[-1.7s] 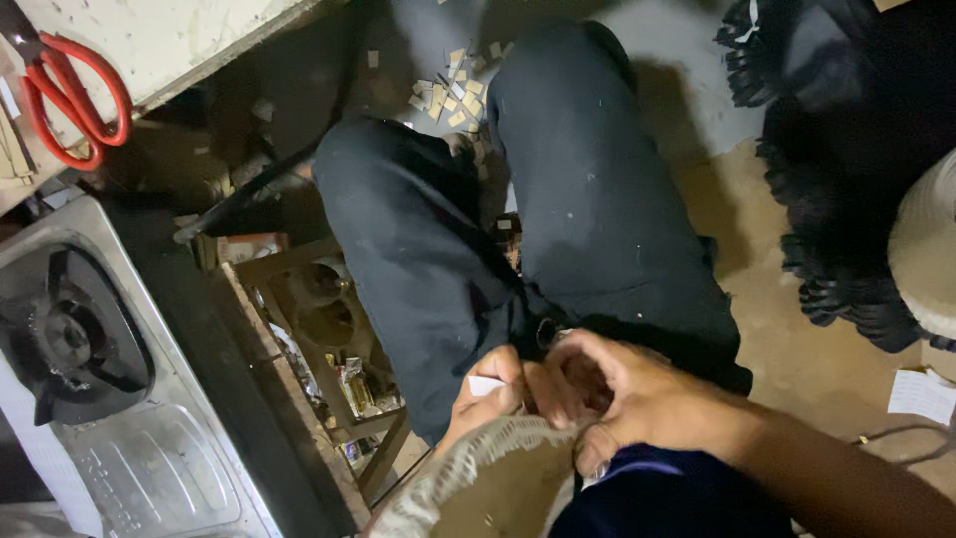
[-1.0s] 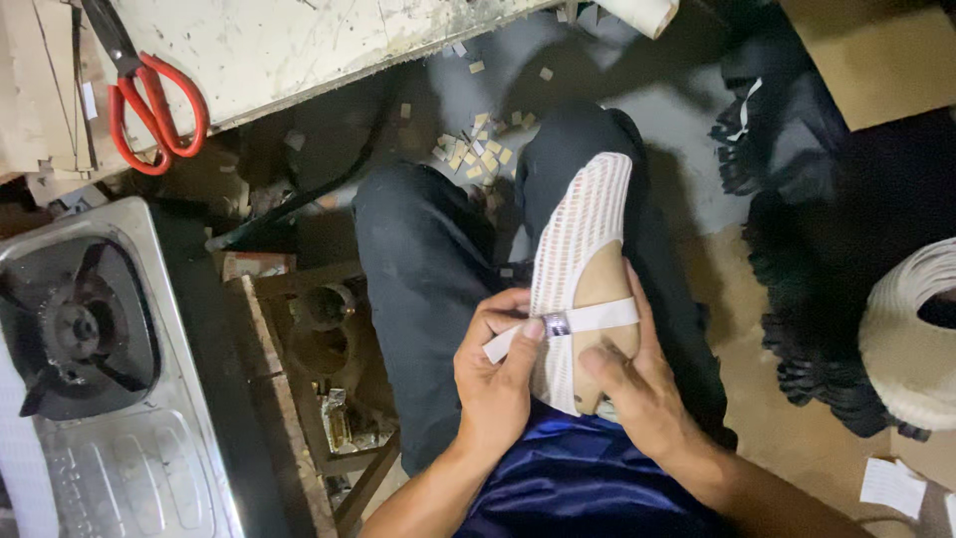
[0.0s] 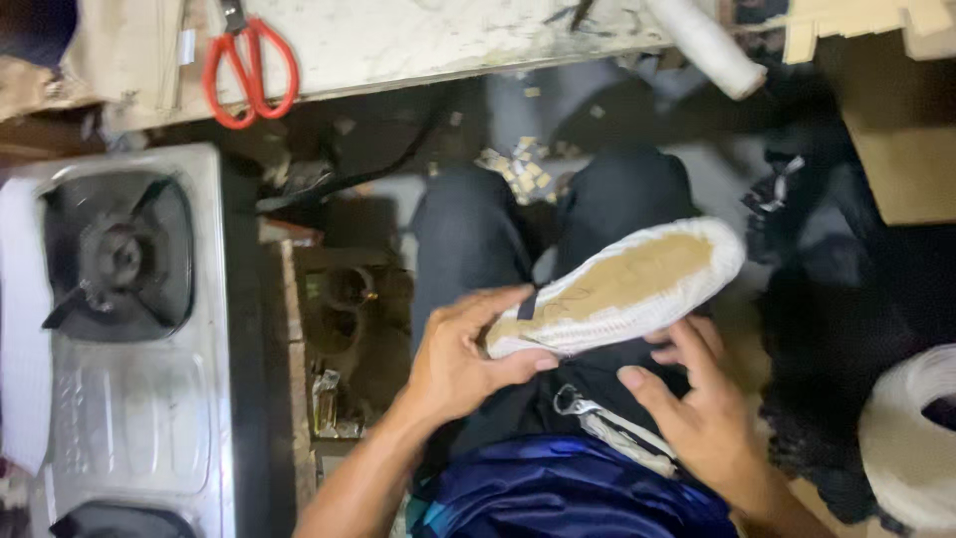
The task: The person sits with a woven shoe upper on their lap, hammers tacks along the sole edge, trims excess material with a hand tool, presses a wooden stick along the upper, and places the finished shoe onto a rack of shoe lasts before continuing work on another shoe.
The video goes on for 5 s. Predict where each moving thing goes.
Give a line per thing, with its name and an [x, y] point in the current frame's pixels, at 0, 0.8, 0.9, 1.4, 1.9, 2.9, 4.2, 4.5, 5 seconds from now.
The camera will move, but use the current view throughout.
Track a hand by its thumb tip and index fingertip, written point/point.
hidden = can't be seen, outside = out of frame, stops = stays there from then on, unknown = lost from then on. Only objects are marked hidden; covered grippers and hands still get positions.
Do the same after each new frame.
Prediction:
white woven shoe with buckle strap on a last: [620, 288] [565, 271] [565, 271] [565, 262] [566, 229] [562, 230] [549, 251] stops
hammer with white wrapped handle: [699, 37] [699, 37] [699, 37] [699, 37] outside [658, 361] [651, 273] [649, 273] [662, 284]
left hand: [543, 363]/[525, 294] [520, 328]/[497, 265] [519, 326]/[499, 269] [517, 312]/[499, 253] [513, 278]/[499, 218] [518, 283]/[487, 194] [152, 22]/[131, 39] [147, 27]/[107, 20] [308, 200]/[290, 191]
right hand: [624, 370]/[652, 307] [519, 310]/[515, 299] [516, 304]/[515, 293] [598, 153]/[615, 132] outside [592, 360]/[599, 323] [606, 272]/[637, 224] [601, 266]/[631, 219] [622, 307]/[652, 266]

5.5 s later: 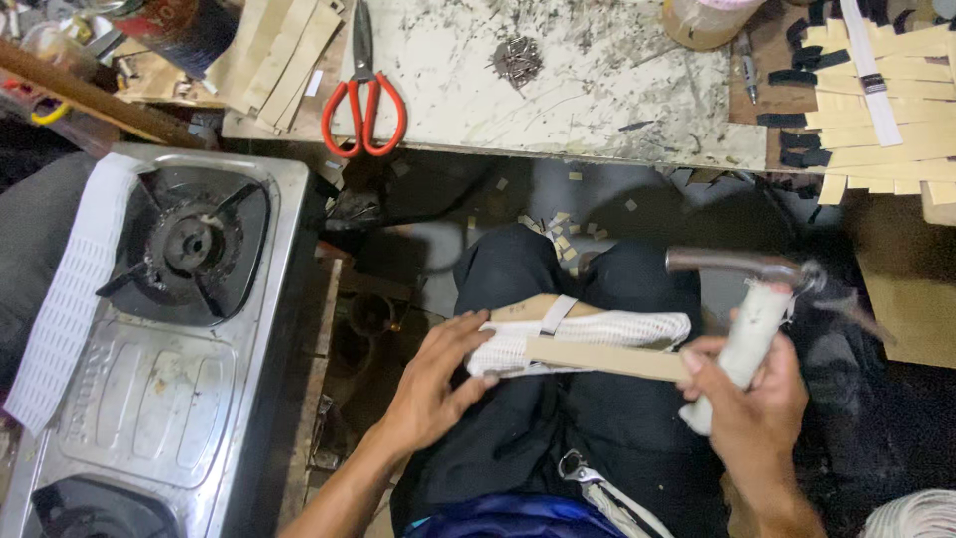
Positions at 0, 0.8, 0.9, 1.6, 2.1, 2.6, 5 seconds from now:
white woven shoe with buckle strap on a last: [575, 335] [584, 311] [583, 309] [580, 311] [582, 308] [584, 326] outside
hammer with white wrapped handle: [754, 326] [704, 277] [711, 284] [762, 466] [726, 384] [623, 325] [686, 144]
tan cardboard strip: [605, 359] [583, 317] [586, 313] [578, 315] [586, 315] [570, 336] hidden
left hand: [491, 382]/[489, 331] [523, 312]/[511, 279] [522, 306]/[508, 276] [520, 310]/[508, 281] [516, 305]/[511, 280] [488, 308]/[512, 298] outside
right hand: [691, 356]/[729, 319] [659, 307]/[693, 274] [673, 311]/[711, 276] [685, 422]/[706, 402] [694, 417]/[728, 377] [612, 369]/[634, 325] unknown

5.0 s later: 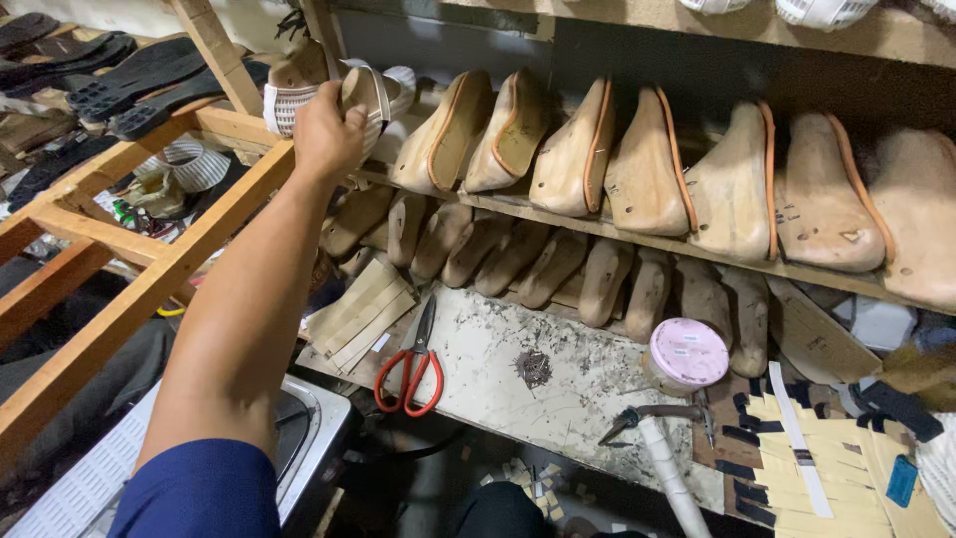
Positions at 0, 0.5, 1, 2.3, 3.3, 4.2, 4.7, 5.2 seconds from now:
white woven shoe with buckle strap on a last: [370, 102] [360, 118] [360, 118] hidden hidden hidden hidden hidden
wooden shoe last with insole: [442, 134] [450, 127] [401, 190] outside outside outside outside outside
left hand: [379, 84]/[355, 52] [471, 127]/[441, 82] [369, 256]/[366, 208] outside outside outside outside outside

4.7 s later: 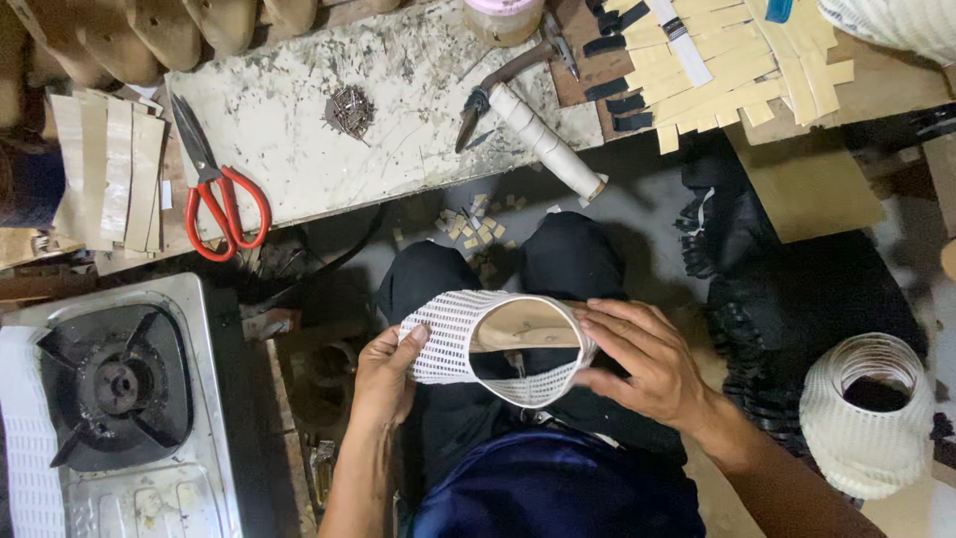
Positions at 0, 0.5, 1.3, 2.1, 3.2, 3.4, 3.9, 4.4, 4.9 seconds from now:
wooden shoe last with insole: [511, 324] [516, 327] [519, 330] [479, 393] [519, 362] [519, 344] [510, 341] [512, 341] [504, 404]
white woven shoe upper: [490, 347] [497, 333] [501, 335] [491, 394] [531, 389] [519, 362] [501, 340] [503, 339] [512, 418]
left hand: [421, 332]/[428, 328] [424, 332]/[424, 337] [399, 333]/[401, 338] [380, 337]/[391, 342] [442, 329]/[448, 329] [403, 325]/[410, 325] [370, 331]/[379, 331] [379, 319]/[392, 320] [429, 324]/[436, 325]
right hand: [574, 385]/[581, 324] [599, 354]/[588, 308] [612, 338]/[602, 299] [581, 480]/[566, 403] [582, 479]/[568, 329] [607, 395]/[608, 323] [629, 372]/[597, 327] [618, 363]/[602, 321] [576, 488]/[574, 400]

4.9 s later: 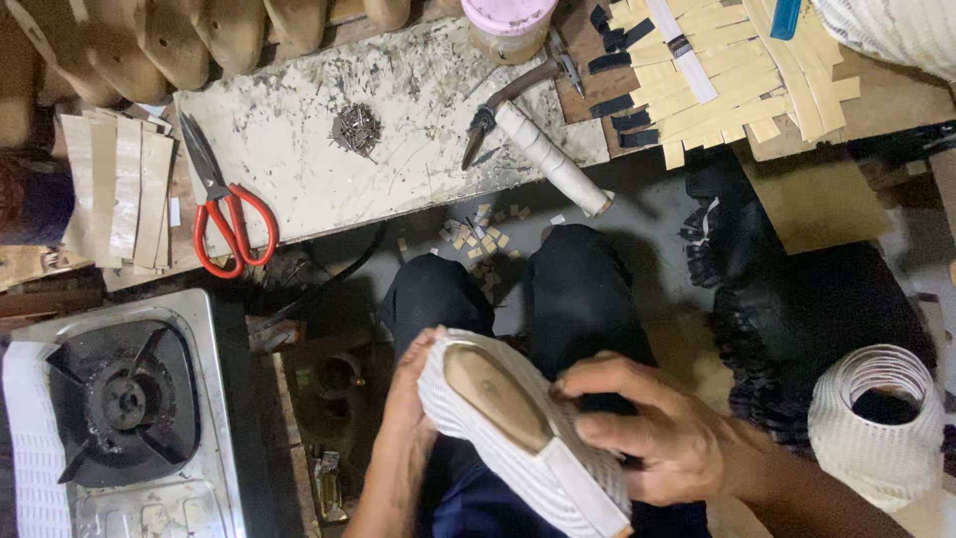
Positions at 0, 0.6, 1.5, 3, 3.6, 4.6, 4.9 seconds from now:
wooden shoe last with insole: [511, 418] [552, 386] [537, 392] [547, 399] [551, 404] stops
white woven shoe upper: [520, 433] [537, 336] [529, 339] [540, 351] [550, 358] stops
left hand: [435, 336]/[441, 337] [473, 369]/[447, 306] [546, 373]/[538, 305] [558, 395]/[555, 315] [571, 401]/[569, 316] stops
right hand: [586, 507]/[584, 420] [540, 381]/[540, 286] [559, 356]/[544, 291] [585, 349]/[559, 329] [594, 360]/[568, 338] stops

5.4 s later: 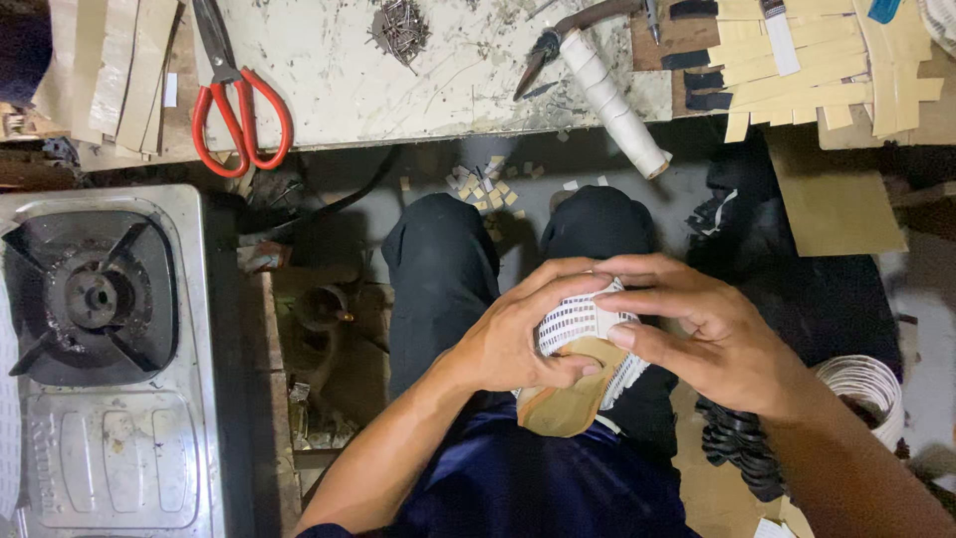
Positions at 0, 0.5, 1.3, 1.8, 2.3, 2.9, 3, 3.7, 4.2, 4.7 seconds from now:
wooden shoe last with insole: [571, 369] [569, 373] [564, 454] [574, 464] [575, 466] [569, 426] [554, 412] [541, 398] [565, 462] [570, 462]
white woven shoe upper: [578, 324] [576, 331] [568, 476] [578, 493] [581, 489] [572, 441] [557, 426] [546, 413] [570, 485] [575, 485]
left hand: [587, 374]/[604, 282] [586, 375]/[599, 291] outside/[594, 464] outside/[599, 464] [576, 524]/[592, 474] [569, 468]/[579, 421] [561, 448]/[568, 403] [549, 449]/[547, 391] [573, 503]/[584, 458] [577, 503]/[598, 460]
right hand: [625, 338]/[603, 307] [613, 346]/[595, 309] outside/[613, 516] outside/[629, 532] [635, 489]/[621, 440] [481, 61]/[477, 46] [441, 53]/[439, 41] [476, 100]/[483, 110] [609, 450]/[611, 442] [618, 451]/[623, 437]

